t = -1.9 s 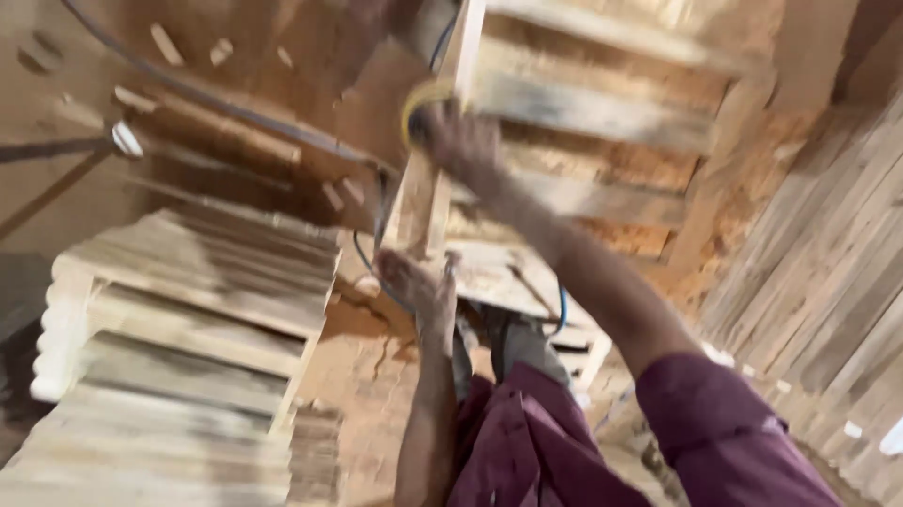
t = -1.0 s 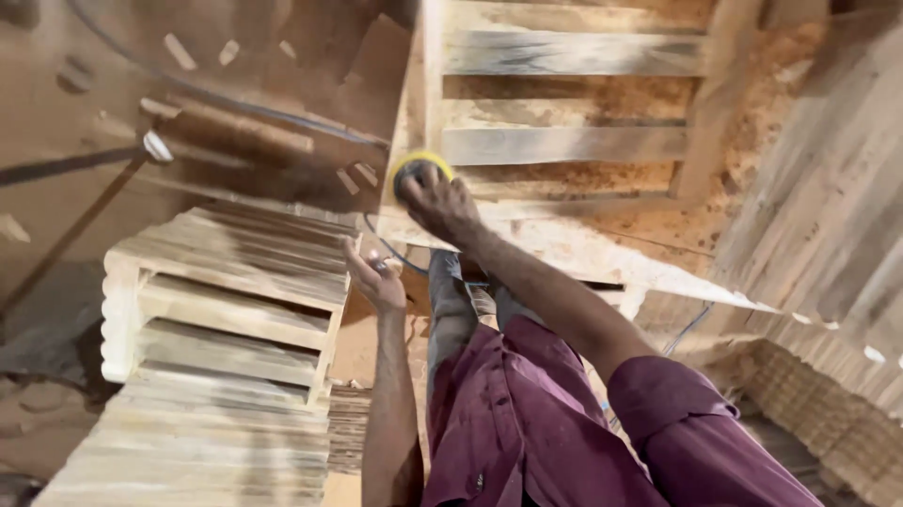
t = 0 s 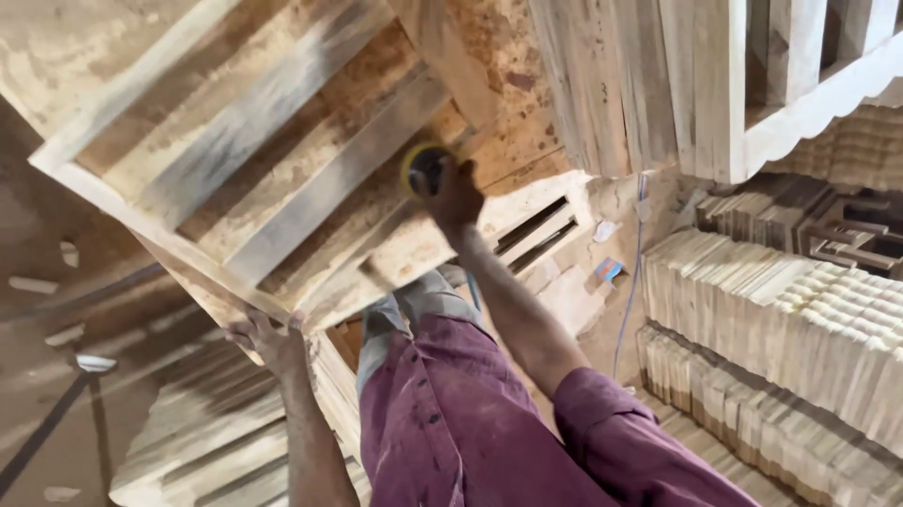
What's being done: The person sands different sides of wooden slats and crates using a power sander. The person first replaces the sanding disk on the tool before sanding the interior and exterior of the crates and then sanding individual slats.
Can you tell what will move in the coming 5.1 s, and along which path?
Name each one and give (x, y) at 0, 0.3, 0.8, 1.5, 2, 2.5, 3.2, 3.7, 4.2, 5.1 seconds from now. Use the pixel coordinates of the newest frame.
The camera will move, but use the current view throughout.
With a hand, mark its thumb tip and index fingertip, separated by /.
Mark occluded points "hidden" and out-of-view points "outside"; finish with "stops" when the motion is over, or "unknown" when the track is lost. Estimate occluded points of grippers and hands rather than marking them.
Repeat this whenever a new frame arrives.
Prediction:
yellow and black power sander: (427, 170) (500, 96) (354, 116) (252, 240) (438, 40) (294, 70) (100, 238) (305, 72) outside (310, 195)
slatted wooden crate panel: (275, 148) (282, 141) (260, 160) (248, 172) (262, 159) (258, 177) (240, 170) (235, 188) (247, 178) (244, 186)
left hand: (303, 313)/(241, 302) (300, 310)/(242, 303) (294, 315)/(245, 307) (273, 320)/(210, 333) (281, 321)/(229, 310) (269, 330)/(228, 313) (268, 331)/(221, 323) (272, 339)/(222, 328) (282, 349)/(240, 333) (336, 282)/(328, 257)
right hand: (418, 180)/(444, 163) (490, 89)/(529, 75) (345, 126)/(362, 97) (252, 270)/(249, 246) (423, 30)/outside (279, 67)/(294, 24) (80, 251)/(76, 227) (294, 72)/(310, 26) outside (308, 228)/(347, 170)

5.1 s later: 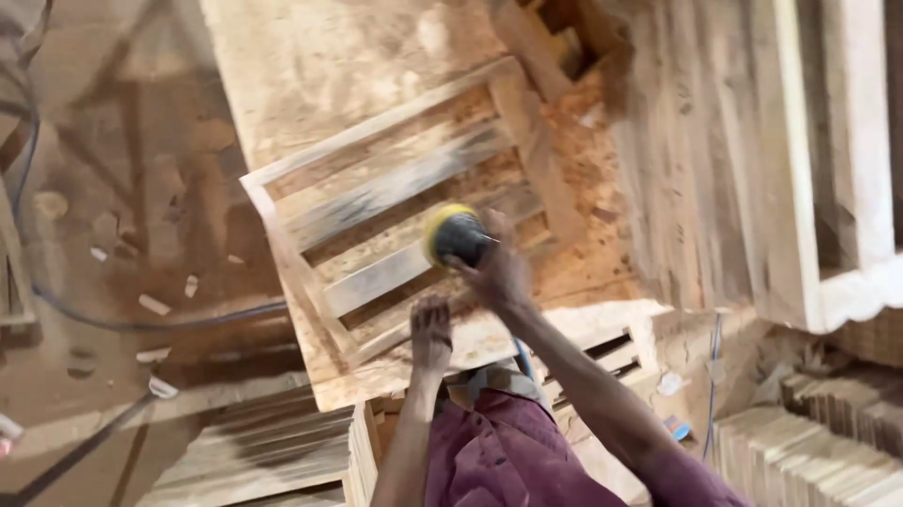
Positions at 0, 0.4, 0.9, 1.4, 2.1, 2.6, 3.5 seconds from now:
yellow and black power sander: (457, 237) (649, 370) (623, 328) (546, 207) (529, 118) (510, 86) (515, 106)
slatted wooden crate panel: (412, 218) (455, 217) (414, 228) (407, 188) (400, 196) (393, 202) (395, 205)
left hand: (439, 321)/(441, 296) (490, 289)/(489, 284) (413, 143)/(403, 123) (423, 122)/(409, 80) (427, 179)/(390, 139) (431, 175)/(390, 137) (424, 176)/(383, 135)
right hand: (448, 262)/(491, 224) (642, 375)/(702, 377) (617, 346)/(664, 337) (535, 219)/(567, 198) (521, 125)/(556, 100) (504, 96)/(536, 65) (509, 123)/(531, 98)

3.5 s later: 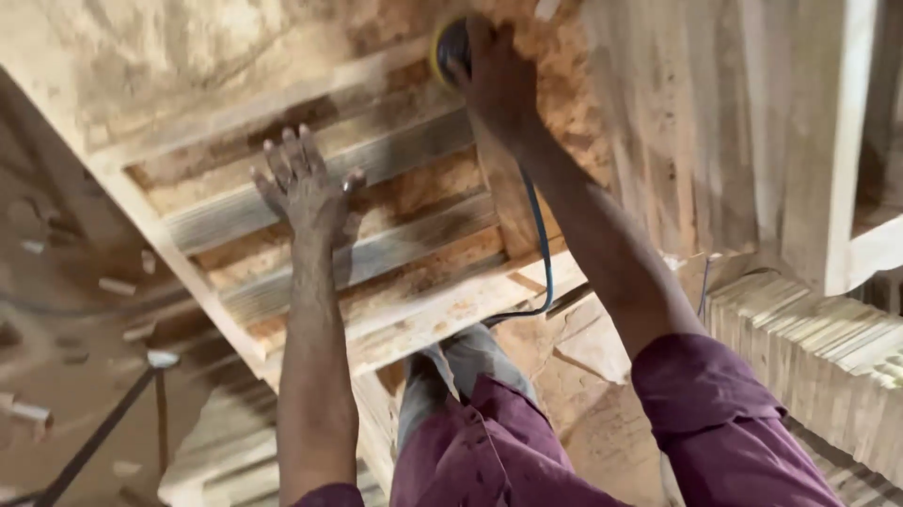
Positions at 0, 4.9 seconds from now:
slatted wooden crate panel: (339, 218) (378, 227)
left hand: (363, 175)/(300, 132) (391, 326)/(355, 337)
right hand: (454, 78)/(475, 36) (255, 257)/(238, 229)

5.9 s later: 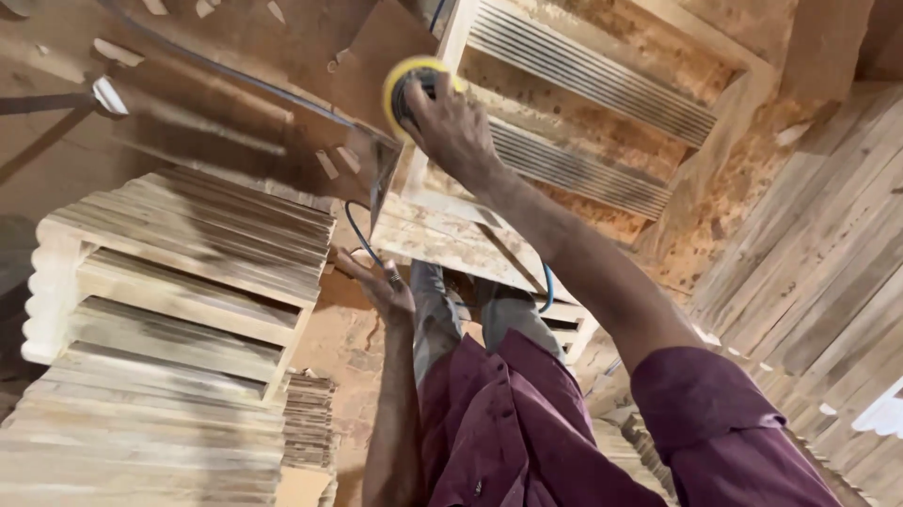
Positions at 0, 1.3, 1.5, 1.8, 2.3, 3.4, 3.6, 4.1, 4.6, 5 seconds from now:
yellow and black power sander: (419, 94) (617, 242) (665, 276) (506, 232) (576, 227) (493, 131) (567, 171) (708, 140) (544, 36) (452, 10)
slatted wooden crate panel: (578, 113) (595, 143) (593, 155) (586, 181) (587, 161) (601, 116) (581, 108) (582, 111) (568, 110) (581, 108)
left hand: (391, 260)/(338, 249) (418, 196)/(376, 173) (417, 200)/(385, 175) (417, 205)/(402, 187) (415, 187)/(396, 182) (403, 188)/(397, 182) (396, 181)/(387, 172) (400, 189)/(387, 178) (393, 192)/(379, 191) (399, 176)/(374, 159)
right hand: (407, 131)/(410, 100) (603, 249)/(640, 240) (652, 270)/(688, 270) (493, 254)/(505, 237) (556, 245)/(578, 227) (482, 133)/(485, 117) (562, 171)/(581, 160) (701, 133)/(753, 130) (523, 48)/(557, 13) (443, 26)/outside

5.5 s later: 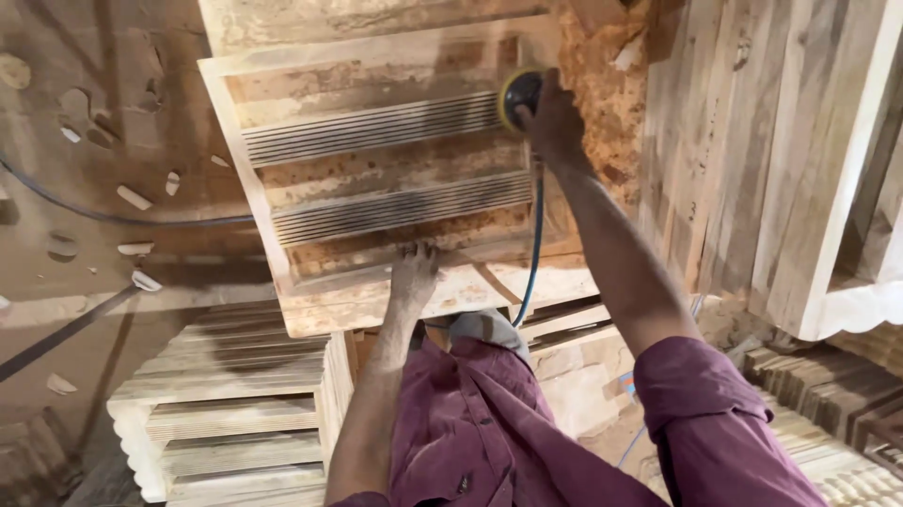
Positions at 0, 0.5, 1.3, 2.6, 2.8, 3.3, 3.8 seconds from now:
yellow and black power sander: (526, 100) (582, 265) (470, 107) (510, 92) (505, 105) (365, 211) (584, 104)
slatted wooden crate panel: (392, 162) (410, 146) (482, 129) (446, 122) (444, 153) (449, 169) (495, 111)
left hand: (434, 265)/(430, 247) (445, 258)/(446, 246) (401, 250)/(317, 228) (350, 205)/(281, 218) (379, 208)/(313, 211) (385, 216)/(318, 219) (395, 205)/(326, 204)
right hand: (516, 114)/(551, 72) (571, 275)/(613, 254) (462, 87)/(478, 75) (510, 95)/(555, 71) (484, 92)/(520, 75) (374, 225)/(390, 188) (571, 114)/(642, 71)

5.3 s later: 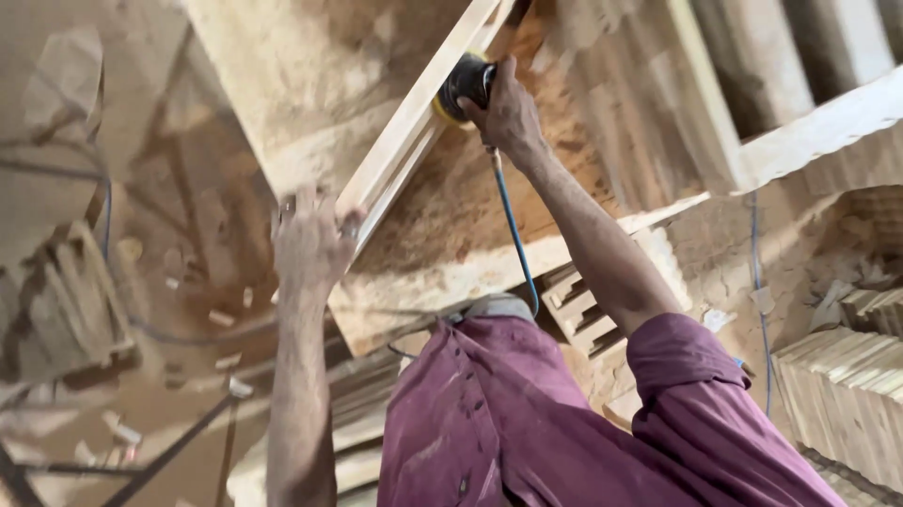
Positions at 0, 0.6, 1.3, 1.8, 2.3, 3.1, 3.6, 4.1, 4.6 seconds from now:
yellow and black power sander: (466, 87) outside (390, 56) (314, 129) (249, 178) (265, 221) (273, 226) outside (269, 257)
slatted wooden crate panel: (416, 127) (413, 108) (394, 122) (372, 123) (337, 113) (390, 70) (396, 60) (394, 132) (401, 64)
left hand: (363, 203)/(333, 192) (360, 212)/(326, 221) (355, 204)/(321, 214) (363, 183)/(359, 176) (413, 183)/(409, 166) (313, 225)/(294, 211) (316, 227)/(297, 211) (346, 260)/(325, 254) (322, 252)/(304, 243)
right hand: (460, 106)/(495, 75) outside (391, 47)/(400, 0) (339, 90)/(333, 58) (238, 160)/(221, 128) (271, 232)/(235, 179) (293, 241)/(263, 215) outside (271, 269)/(250, 242)

